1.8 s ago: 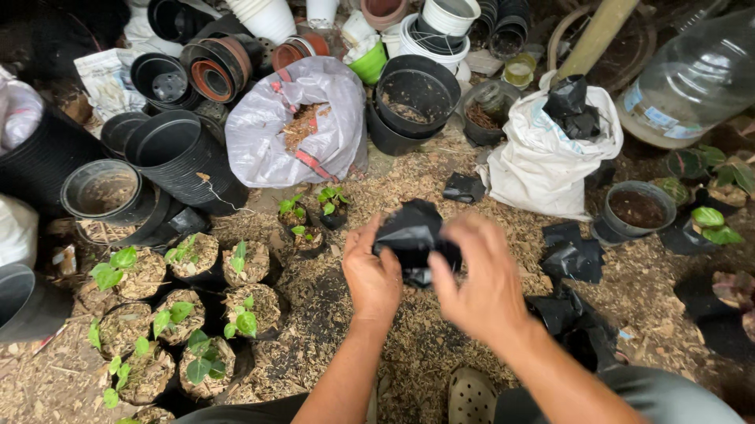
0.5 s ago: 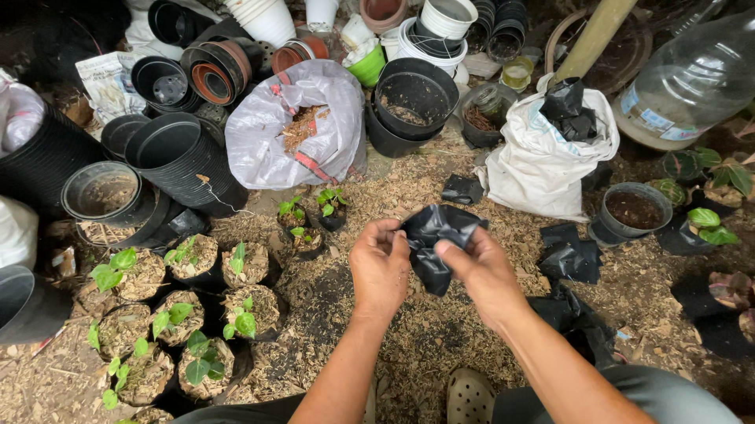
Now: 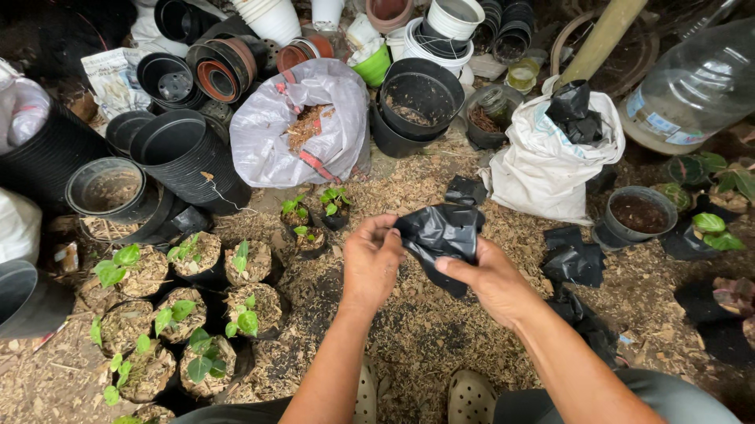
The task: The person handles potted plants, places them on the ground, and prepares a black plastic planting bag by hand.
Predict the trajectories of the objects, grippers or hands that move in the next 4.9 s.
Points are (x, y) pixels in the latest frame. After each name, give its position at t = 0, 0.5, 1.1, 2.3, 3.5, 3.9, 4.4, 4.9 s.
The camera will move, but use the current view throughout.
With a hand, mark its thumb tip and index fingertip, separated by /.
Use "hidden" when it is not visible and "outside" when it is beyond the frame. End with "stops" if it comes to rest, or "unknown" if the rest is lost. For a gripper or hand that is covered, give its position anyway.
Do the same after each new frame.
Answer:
black plastic planting bag: (442, 241) (452, 247) (433, 245) (459, 276) (466, 269) (468, 282) (471, 275) (477, 277)
left hand: (398, 231)/(399, 221) (412, 243)/(408, 222) (383, 228)/(384, 227) (407, 243)/(432, 229) (405, 228)/(430, 223) (421, 239)/(431, 238) (429, 241)/(444, 227) (430, 262)/(453, 221)
right hand: (438, 266)/(435, 250) (460, 236)/(453, 232) (458, 246)/(456, 231) (458, 250)/(436, 248) (447, 261)/(433, 254) (460, 263)/(446, 256) (464, 257)/(452, 249) (461, 257)/(449, 248)

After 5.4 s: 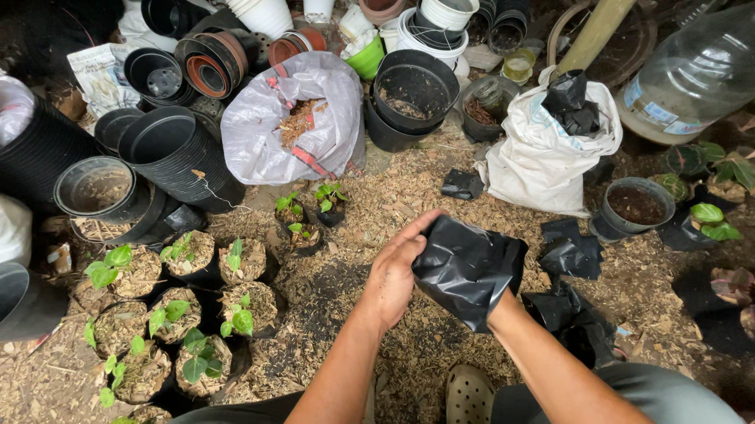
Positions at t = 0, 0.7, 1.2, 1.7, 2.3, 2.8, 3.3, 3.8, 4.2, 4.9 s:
black plastic planting bag: (468, 270) (468, 276) (463, 273) (463, 274) (465, 243) (481, 236) (484, 233) (482, 232) (488, 240) (458, 233)
left hand: (421, 241)/(444, 213) (428, 253)/(445, 221) (412, 233)/(433, 218) (423, 246)/(439, 222) (439, 254)/(423, 215) (450, 265)/(446, 263) (435, 261)/(431, 252) (445, 267)/(439, 260) (478, 290)/(457, 285) (402, 195)/(420, 171)
right hand: (444, 258)/(434, 249) (450, 264)/(439, 261) (432, 263)/(422, 260) (456, 257)/(444, 250) (461, 254)/(455, 242) (464, 248)/(463, 246) (460, 244)/(472, 231) (455, 247)/(464, 229) (462, 224)/(467, 211) (412, 201)/(398, 197)

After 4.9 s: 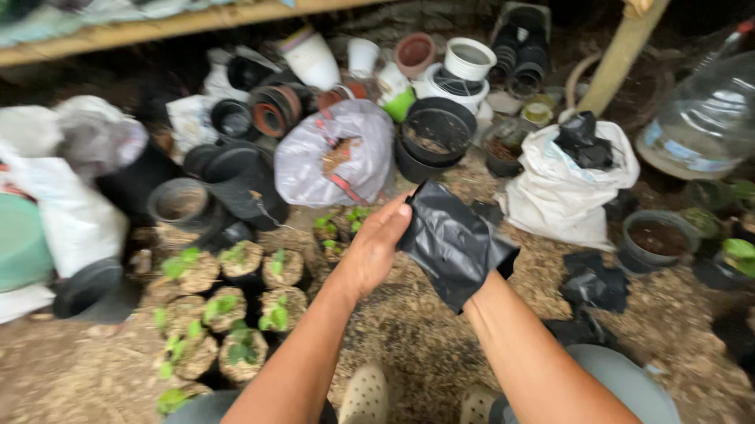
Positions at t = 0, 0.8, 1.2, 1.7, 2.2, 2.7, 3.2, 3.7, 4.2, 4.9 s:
black plastic planting bag: (455, 244) (376, 270) (355, 265) (362, 261) (408, 280) (416, 280) (417, 267) (416, 266) (412, 273) (407, 269)
left hand: (407, 209)/(425, 194) (334, 253)/(358, 248) (313, 251)/(335, 245) (322, 250)/(346, 240) (338, 243)/(376, 240) (365, 249)/(376, 229) (356, 247)/(372, 230) (365, 253)/(373, 233) (364, 247)/(380, 232) (361, 249)/(371, 227)
right hand: (420, 219)/(410, 216) (381, 259)/(367, 258) (380, 250)/(363, 264) (388, 258)/(372, 260) (394, 275)/(379, 269) (404, 278)/(391, 272) (400, 264)/(388, 258) (396, 261)/(383, 257) (395, 262)/(384, 259) (396, 257)/(387, 253)

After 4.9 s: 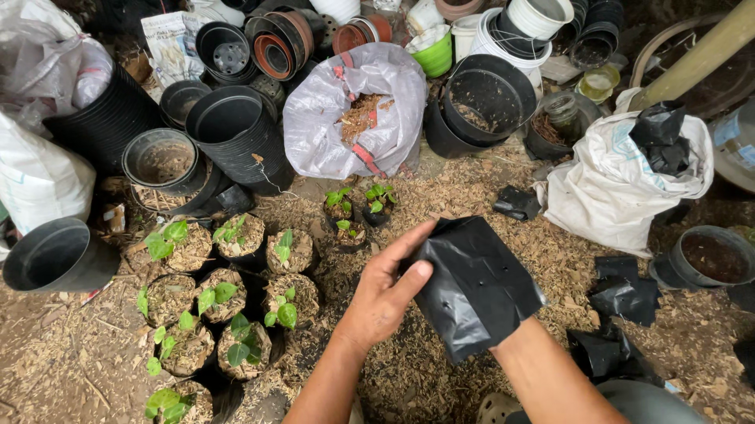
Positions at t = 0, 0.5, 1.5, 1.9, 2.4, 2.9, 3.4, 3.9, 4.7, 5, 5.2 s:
black plastic planting bag: (473, 285) (472, 296) (419, 254) (412, 259) (440, 264) (412, 314) (384, 313) (422, 298) (432, 289) (423, 288) (435, 293)
handful of wood chips and husks: hidden hidden hidden hidden hidden hidden hidden (483, 254) (480, 283) (461, 262) (460, 261)
left hand: (428, 265)/(433, 226) (429, 258)/(441, 239) (362, 225)/(388, 225) (353, 241)/(376, 241) (354, 252)/(368, 248) (386, 298)/(382, 284) (360, 305)/(358, 296) (406, 296)/(390, 281) (417, 292)/(400, 275) stops
right hand: (450, 258)/(437, 250) (440, 261)/(429, 254) (434, 273)/(430, 263) (446, 266)/(470, 238) (467, 243)/(476, 237) (424, 296)/(433, 295) (444, 334)/(429, 317) (471, 305)/(464, 268) (469, 304)/(459, 307) (470, 273)/(452, 271) (493, 269)/(486, 261)

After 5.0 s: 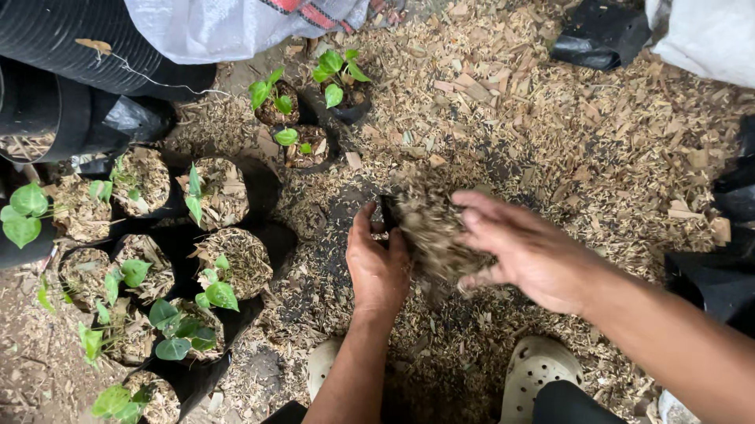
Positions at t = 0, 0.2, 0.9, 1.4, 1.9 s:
black plastic planting bag: (407, 224) (424, 232) (414, 225) (415, 226) (401, 216)
handful of wood chips and husks: hidden hidden (461, 276) (457, 272) (421, 227)
left hand: (391, 231)/(369, 203) (387, 234)/(367, 206) (412, 266)/(416, 260) (407, 265)/(413, 260) (410, 271)/(411, 267)
right hand: (471, 213)/(448, 199) (520, 187)/(511, 167) (476, 328)/(452, 271) (472, 293)/(465, 279) (428, 241)/(424, 202)

